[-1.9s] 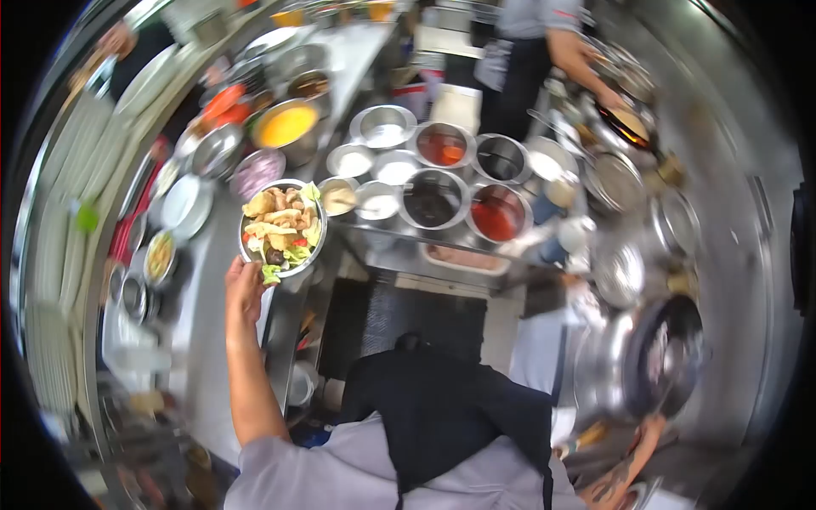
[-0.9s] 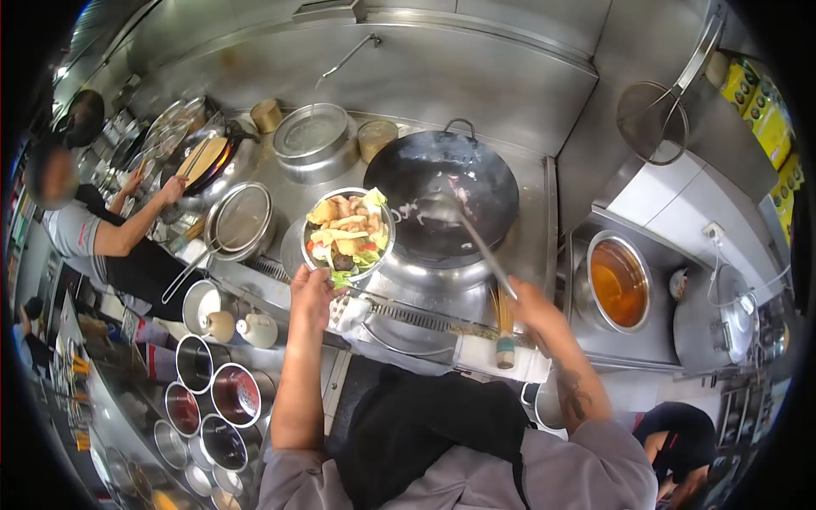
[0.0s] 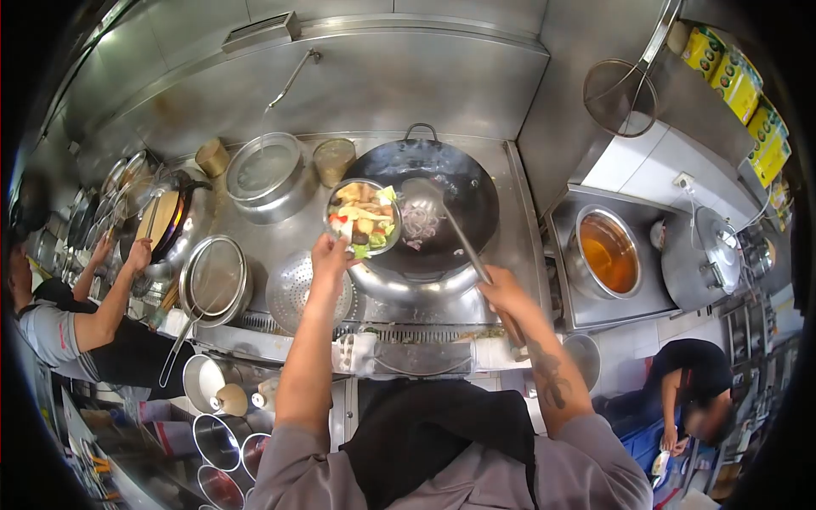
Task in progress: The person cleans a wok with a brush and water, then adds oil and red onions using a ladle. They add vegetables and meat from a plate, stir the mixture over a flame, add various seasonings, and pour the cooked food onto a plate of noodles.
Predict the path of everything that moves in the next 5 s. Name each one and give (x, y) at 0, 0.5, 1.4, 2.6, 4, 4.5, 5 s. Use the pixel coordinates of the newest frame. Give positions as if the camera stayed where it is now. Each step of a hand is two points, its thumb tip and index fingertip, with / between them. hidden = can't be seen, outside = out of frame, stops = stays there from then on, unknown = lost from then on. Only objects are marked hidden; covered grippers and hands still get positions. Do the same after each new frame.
shallow steel plate: (363, 217) (395, 170) (362, 312) outside outside hidden hidden
long steel ladle with wooden handle: (459, 232) (480, 226) (445, 285) (312, 479) (321, 476) (469, 281) (489, 222)
white cloth: (354, 351) (354, 351) (354, 351) (354, 351) (354, 351) (354, 351) (374, 316)
left hand: (346, 238)/(344, 242) (384, 198)/(384, 190) (374, 305)/(372, 315) outside (390, 492)/(377, 487) (364, 363)/(344, 345) (370, 301)/(382, 298)
right hand: (483, 285)/(482, 280) (494, 282)/(492, 280) (530, 351)/(509, 339) (368, 481)/(351, 471) (403, 464)/(382, 470) (535, 325)/(506, 314) (504, 281)/(500, 264)

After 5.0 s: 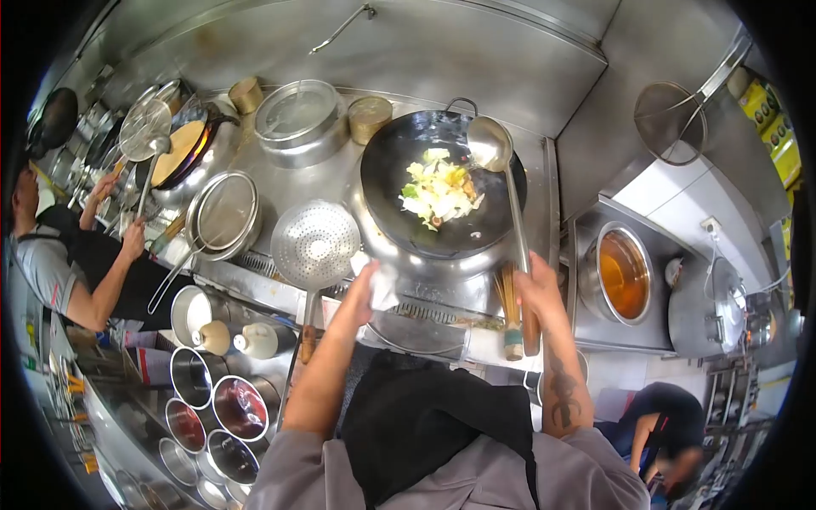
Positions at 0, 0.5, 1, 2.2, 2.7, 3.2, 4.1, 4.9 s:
long steel ladle with wooden handle: (515, 210) (464, 238) (488, 254) (490, 247) (523, 268) (602, 423) (562, 422) (595, 437)
black wok: (442, 182) (444, 182) (444, 196) (447, 202) (444, 183) (451, 186) stops
white cloth: (376, 280) (426, 256) (425, 266) (424, 283) (412, 249) (403, 300) (419, 378) (417, 346)
left hand: (376, 264)/(388, 263) (427, 233)/(430, 237) (437, 258)/(443, 256) (422, 266)/(429, 268) (425, 240)/(426, 240) (407, 274)/(408, 277) (434, 387)/(424, 359) (430, 344)/(428, 328)
right hand: (517, 274)/(517, 256) (487, 292)/(481, 281) (540, 326)/(535, 299) (520, 293)/(515, 277) (534, 341)/(542, 314) (551, 462)/(566, 457) (550, 439)/(548, 438) (595, 479)/(587, 468)

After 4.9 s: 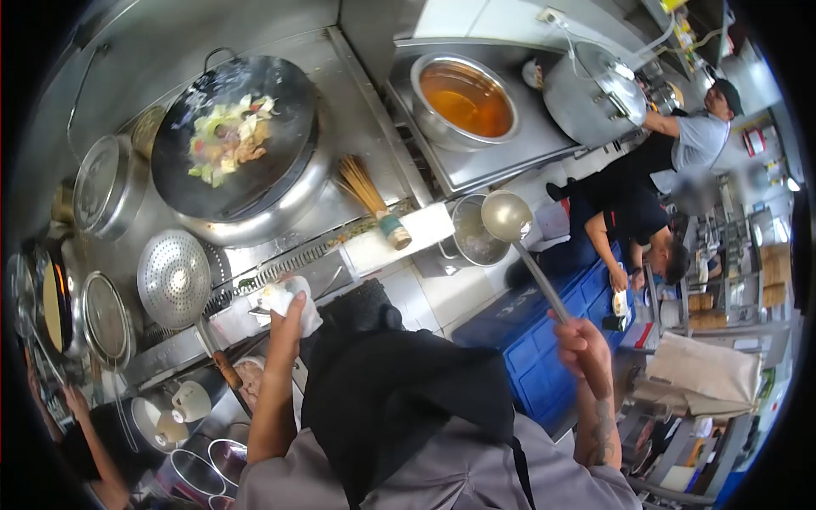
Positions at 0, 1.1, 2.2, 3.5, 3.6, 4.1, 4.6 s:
long steel ladle with wooden handle: (538, 277) (246, 149) (293, 122) (497, 277) (506, 280) (546, 282) (370, 194)
white cloth: (291, 303) (236, 212) (229, 220) (236, 314) stops
left hand: (296, 295)/(289, 280) (239, 199)/(243, 199) (232, 204)/(236, 203) (222, 310)/(190, 287) (221, 300)/(189, 276) (255, 225)/(244, 203) (254, 201)/(251, 213)
right hand: (573, 321)/(555, 314) (275, 181)/(276, 184) (343, 186)/(344, 158) (494, 302)/(493, 305) (503, 304)/(502, 308) (561, 332)/(549, 324) (444, 260)/(412, 254)

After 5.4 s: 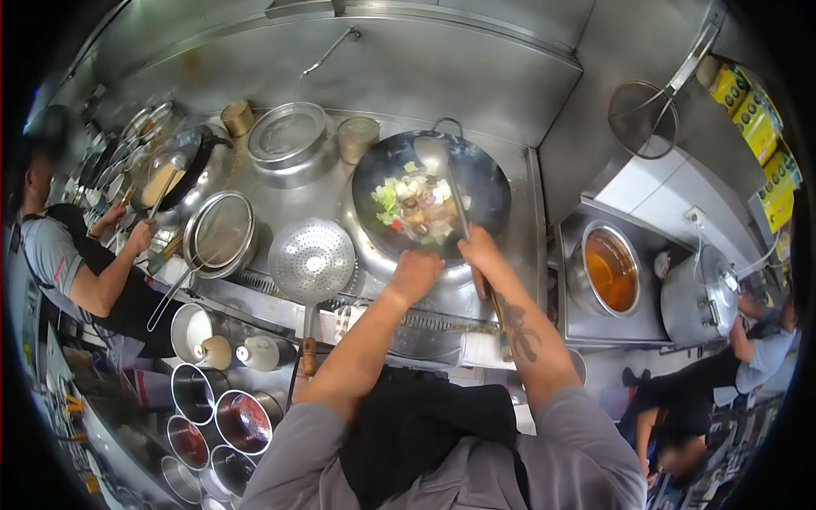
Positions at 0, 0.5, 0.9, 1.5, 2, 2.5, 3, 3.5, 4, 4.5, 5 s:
long steel ladle with wooden handle: (458, 207) (488, 229) (493, 226) (518, 246) (516, 245) (351, 295) (196, 443) (181, 414) (188, 423) (170, 456) (165, 462)
left hand: (443, 262)/(433, 268) (452, 267)/(442, 273) (453, 262)/(442, 268) (453, 263)/(442, 269) (437, 294)/(434, 283) (285, 451)/(286, 451) outside outside outside outside outside
right hand: (463, 241)/(467, 233) (528, 277)/(523, 255) (510, 271)/(512, 251) (545, 314)/(548, 289) (537, 314)/(542, 293) (437, 366)/(424, 348) (285, 478)/(269, 470) (272, 453)/(256, 439) (272, 458)/(257, 441) (245, 502)/(233, 482) outside/(223, 492)

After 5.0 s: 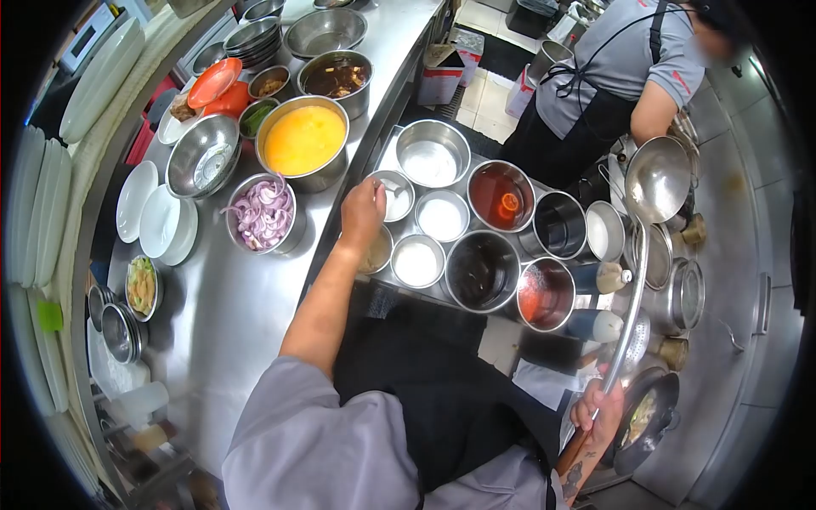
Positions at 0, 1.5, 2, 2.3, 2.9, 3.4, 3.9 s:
long steel ladle with wooden handle: (636, 293) (541, 265) (502, 276) (527, 280) (534, 280) (529, 278) (522, 284)
small metal spoon: (390, 191) (361, 198) (350, 240) (355, 262) (359, 267) (357, 268) (350, 268)
left hand: (381, 187)/(378, 187) (336, 191)/(338, 194) (337, 233)/(335, 232) (352, 249)/(349, 246) (364, 252)/(361, 250) (363, 254)/(359, 252) (348, 255)/(346, 251)
right hand: (600, 391)/(603, 367) (541, 361)/(538, 333) (517, 359)/(511, 334) (532, 368)/(530, 337) (540, 377)/(540, 347) (538, 378)/(536, 349) (534, 386)/(531, 356)

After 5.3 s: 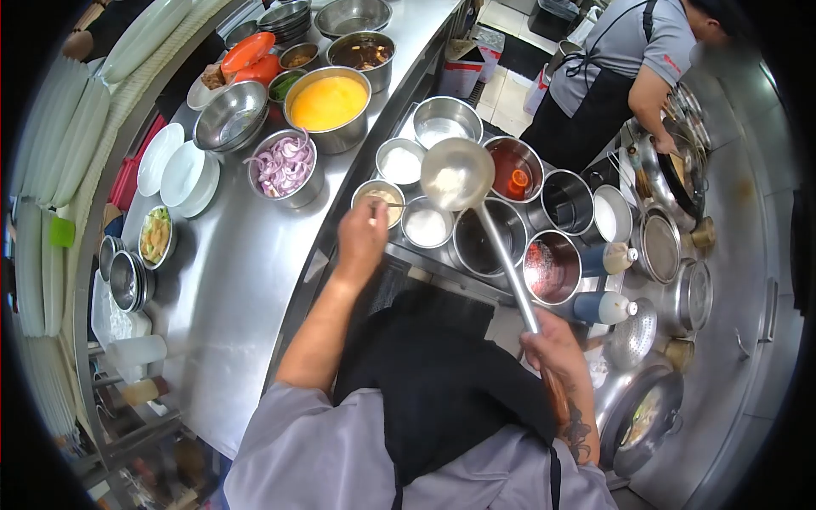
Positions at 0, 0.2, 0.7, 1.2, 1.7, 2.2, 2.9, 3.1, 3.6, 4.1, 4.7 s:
long steel ladle with wooden handle: (504, 258) (525, 254) (545, 262) (550, 261) (552, 265) (538, 290) (536, 306) (528, 304) (527, 306) (532, 314) (528, 320)
small metal spoon: (393, 204) (423, 216) (421, 218) (430, 222) (412, 219) (428, 191) (407, 231) stops
left hand: (382, 205)/(380, 204) (418, 214)/(415, 213) (416, 215)/(413, 213) (425, 221)/(423, 219) (390, 211)/(390, 213) (401, 188)/(400, 188) (382, 234)/(382, 235) (371, 227)/(371, 225) (386, 213)/(384, 209) (394, 230)/(393, 226) (371, 241)/(376, 240)
right hand: (523, 338)/(517, 313) (537, 339)/(532, 309) (549, 347)/(547, 322) (553, 345)/(552, 320) (556, 352)/(554, 328) (550, 372)/(545, 345) (540, 374)/(544, 352) (533, 372)/(540, 352) (530, 377)/(531, 354) (532, 377)/(536, 357) (532, 386)/(525, 369)

